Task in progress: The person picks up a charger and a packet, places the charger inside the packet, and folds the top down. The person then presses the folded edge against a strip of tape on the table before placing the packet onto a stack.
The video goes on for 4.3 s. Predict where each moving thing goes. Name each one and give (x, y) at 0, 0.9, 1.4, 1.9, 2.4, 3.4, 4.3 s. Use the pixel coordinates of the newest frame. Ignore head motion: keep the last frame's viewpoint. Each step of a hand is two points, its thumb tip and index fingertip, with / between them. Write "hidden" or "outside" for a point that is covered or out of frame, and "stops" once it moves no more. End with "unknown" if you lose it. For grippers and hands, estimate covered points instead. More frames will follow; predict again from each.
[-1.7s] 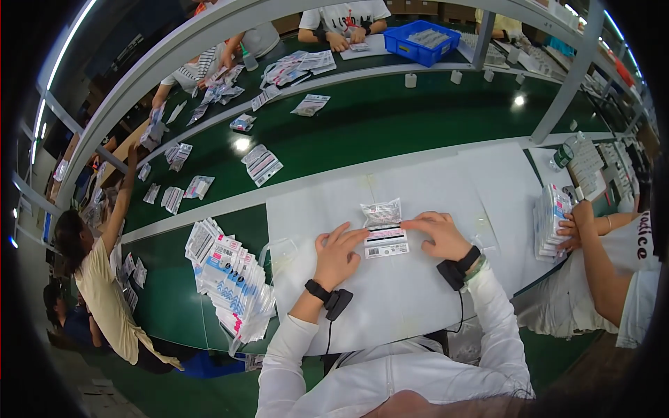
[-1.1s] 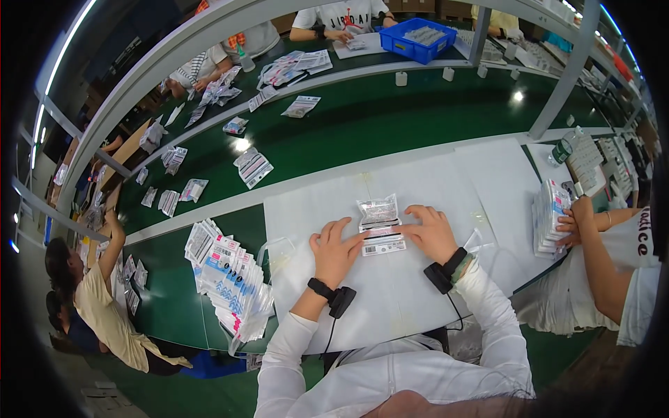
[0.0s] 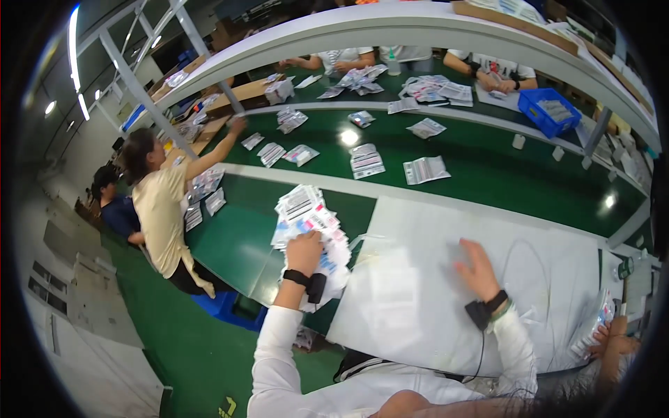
printed foil packet: (304, 228) (475, 271) (474, 272) (477, 269) (478, 272) (482, 275) (491, 285)
left hand: (320, 245)/(319, 242) (439, 289)/(439, 286) (461, 272)/(468, 268) (470, 282)/(470, 280) (439, 281)/(450, 277) (472, 276)/(481, 274) (476, 286)/(491, 283)
right hand: (459, 264)/(464, 240) (481, 260)/(484, 234) (488, 252)/(486, 231) (478, 273)/(471, 261) (477, 303)/(478, 258) (474, 303)/(482, 252) (503, 166)/(511, 144)

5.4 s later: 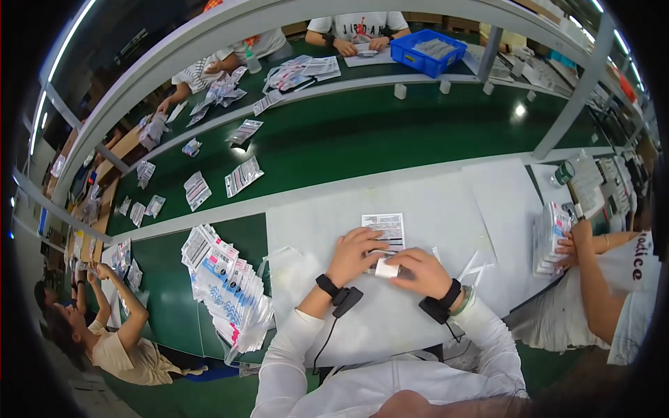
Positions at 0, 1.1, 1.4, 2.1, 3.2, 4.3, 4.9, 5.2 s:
printed foil packet: (383, 240) (380, 237) (382, 240) (383, 238) (385, 240) (386, 239) (337, 155) (337, 155)
left hand: (377, 254)/(383, 244) (370, 234)/(372, 225) (357, 264)/(366, 246) (361, 271)/(368, 258) (355, 259)/(370, 247) (353, 255)/(356, 248) (226, 285)/(223, 275) (231, 284)/(229, 280)
right hand: (395, 283)/(389, 263) (396, 250)/(393, 240) (406, 257)/(398, 241) (378, 265)/(379, 259) (489, 237)/(482, 221) (422, 249)/(413, 238) (358, 174)/(354, 146) (377, 243)/(372, 218)

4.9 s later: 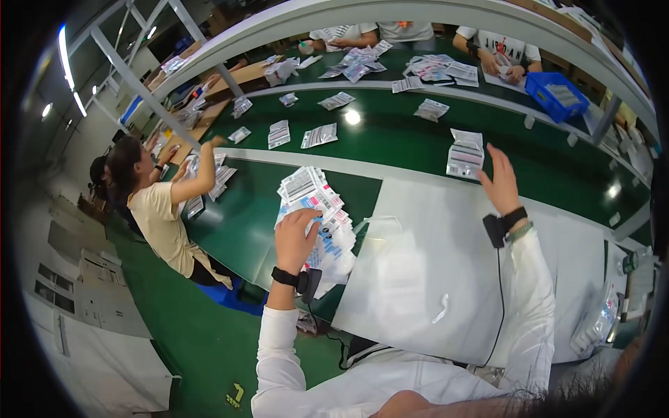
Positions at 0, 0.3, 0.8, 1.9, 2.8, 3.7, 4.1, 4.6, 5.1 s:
printed foil packet: hidden (305, 210) (456, 233) (483, 249) (488, 253) (499, 261) (501, 249) stops
white charger: (529, 121) (529, 121) (529, 121) (529, 121) (529, 121) (524, 149) (549, 255) (540, 259) hidden
left hand: (319, 226)/(320, 216) (316, 230)/(315, 225) (446, 240)/(443, 223) (480, 267)/(481, 262) (478, 259)/(493, 255) (485, 267)/(502, 264) (495, 260)/(507, 253) (498, 253)/(503, 249) (504, 253)/(513, 246)
right hand: (476, 177)/(482, 151) (470, 244)/(475, 220) (471, 243)/(470, 225) (486, 250)/(482, 233) (504, 200)/(505, 181) (521, 159)/(519, 141) (512, 278)/(514, 260) (503, 273)/(506, 258) (512, 254)/(519, 242)

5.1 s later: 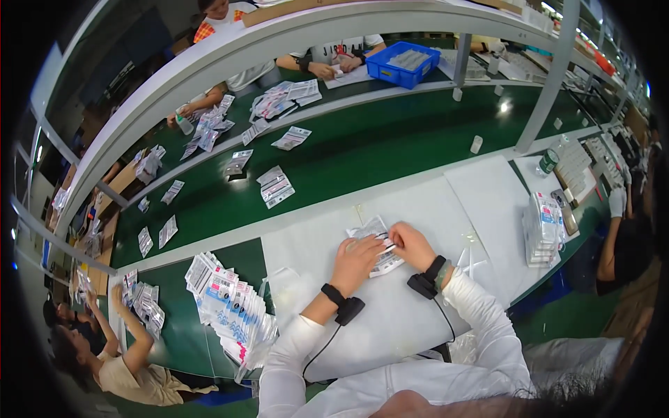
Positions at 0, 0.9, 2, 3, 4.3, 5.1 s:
printed foil packet: (375, 247) (389, 243) (393, 229) (379, 237) (379, 249) (371, 249)
left hand: (378, 255)/(384, 243) (359, 274)/(367, 258) (364, 252)/(369, 242) (367, 275)/(375, 263) (370, 277)/(373, 255) (361, 267)/(362, 256)
right hand: (393, 248)/(393, 234) (402, 259)/(393, 246) (401, 266)/(395, 248) (384, 271)/(383, 264) (424, 251)/(404, 240) (421, 241)/(409, 238)

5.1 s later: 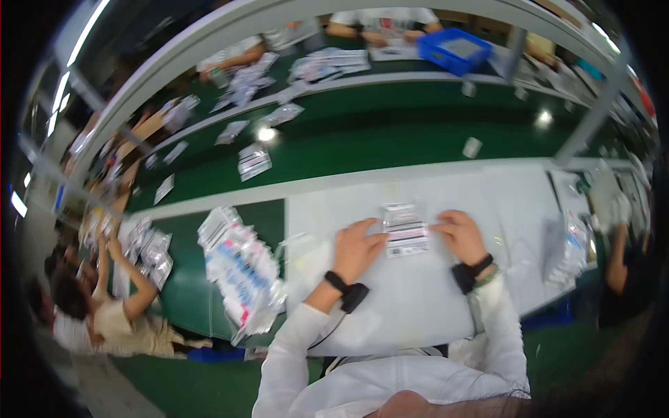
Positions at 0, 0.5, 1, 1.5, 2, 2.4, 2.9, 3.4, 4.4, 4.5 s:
printed foil packet: (405, 230) (386, 203) (328, 165) stops
printed foil packet: hidden hidden (233, 241) (399, 215) (416, 239) (411, 240) (405, 250) (403, 234) (445, 237) (448, 228)
printed foil packet: hidden hidden hidden hidden (410, 234) (410, 229) (337, 193) (270, 301) stops
left hand: (382, 245)/(386, 235) (261, 242)/(257, 236) (249, 243)/(248, 241) (384, 247)/(383, 236) (408, 251)/(414, 242) (399, 260)/(403, 250) (400, 269)/(405, 254) (397, 271)/(397, 260) (427, 260)/(432, 248) (432, 264)/(436, 251)
right hand: (447, 233)/(436, 228) (422, 186)/(408, 161) (415, 219)/(409, 194) (424, 223)/(420, 200) (417, 226)/(413, 205) (422, 205)/(425, 202) (371, 161)/(371, 145) (310, 250)/(298, 233) (448, 228)/(439, 224) (450, 223)/(442, 219)

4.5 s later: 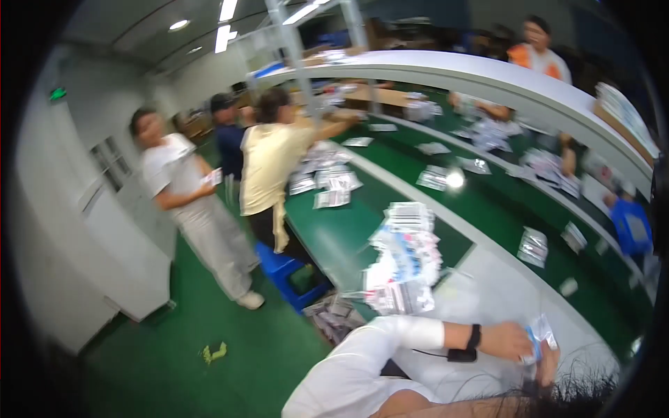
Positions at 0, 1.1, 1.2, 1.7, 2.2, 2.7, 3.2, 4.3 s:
printed foil packet: (538, 340) (512, 322) (511, 325) (508, 329) (507, 329) (507, 326) (507, 328) (508, 312)
left hand: (514, 355)/(524, 347) (508, 313)/(515, 297) (506, 316)/(517, 301) (499, 339)/(503, 334) (510, 331)/(508, 333) (482, 352)/(491, 352) (496, 328)/(505, 329) (502, 322)/(512, 317)
right hand: (539, 339)/(535, 333) (518, 325)/(540, 308) (517, 328)/(541, 309) (522, 325)/(524, 309) (513, 331)/(511, 320) (498, 344)/(507, 316) (492, 354)/(511, 311) (509, 338)/(514, 324)

